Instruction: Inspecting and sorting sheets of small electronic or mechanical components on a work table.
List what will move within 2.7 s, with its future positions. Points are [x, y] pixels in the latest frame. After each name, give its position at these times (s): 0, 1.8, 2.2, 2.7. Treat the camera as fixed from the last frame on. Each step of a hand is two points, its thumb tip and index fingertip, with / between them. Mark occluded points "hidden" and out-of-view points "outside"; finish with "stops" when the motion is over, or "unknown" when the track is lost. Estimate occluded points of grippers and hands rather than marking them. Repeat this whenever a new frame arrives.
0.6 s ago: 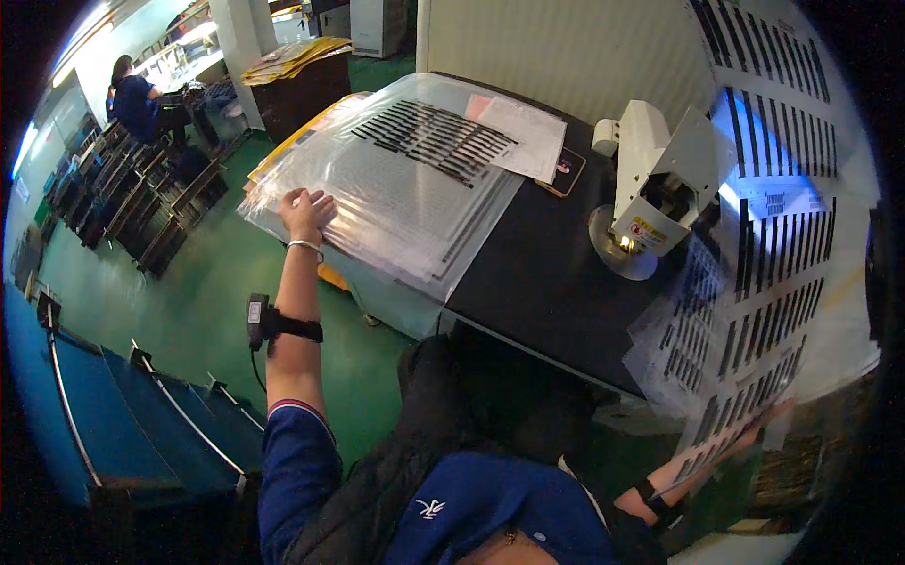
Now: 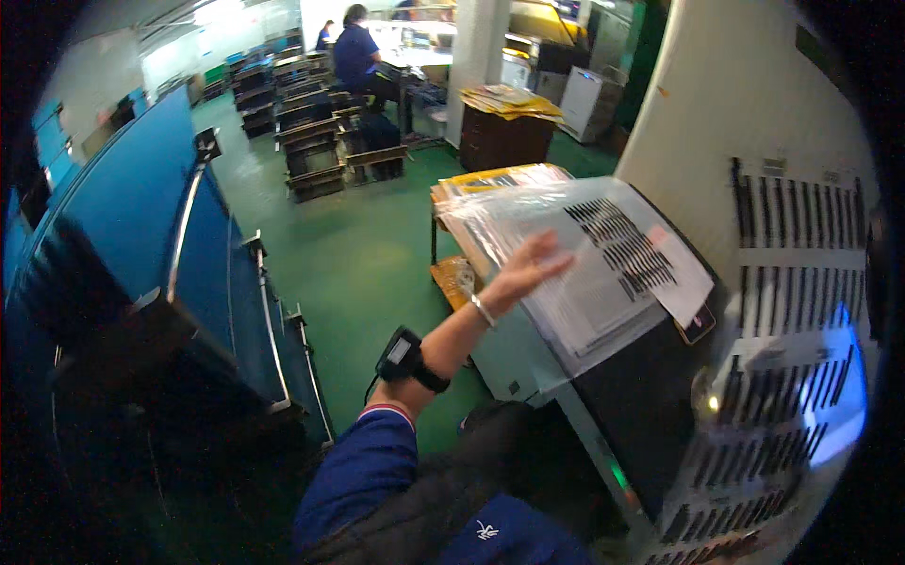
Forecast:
transparent plastic sheet with rows of black strips: hidden [568, 420] [578, 419] [596, 423]
left hand: [557, 260]/[546, 234] [415, 329]/[418, 327] [404, 326]/[406, 320] [434, 334]/[430, 333]

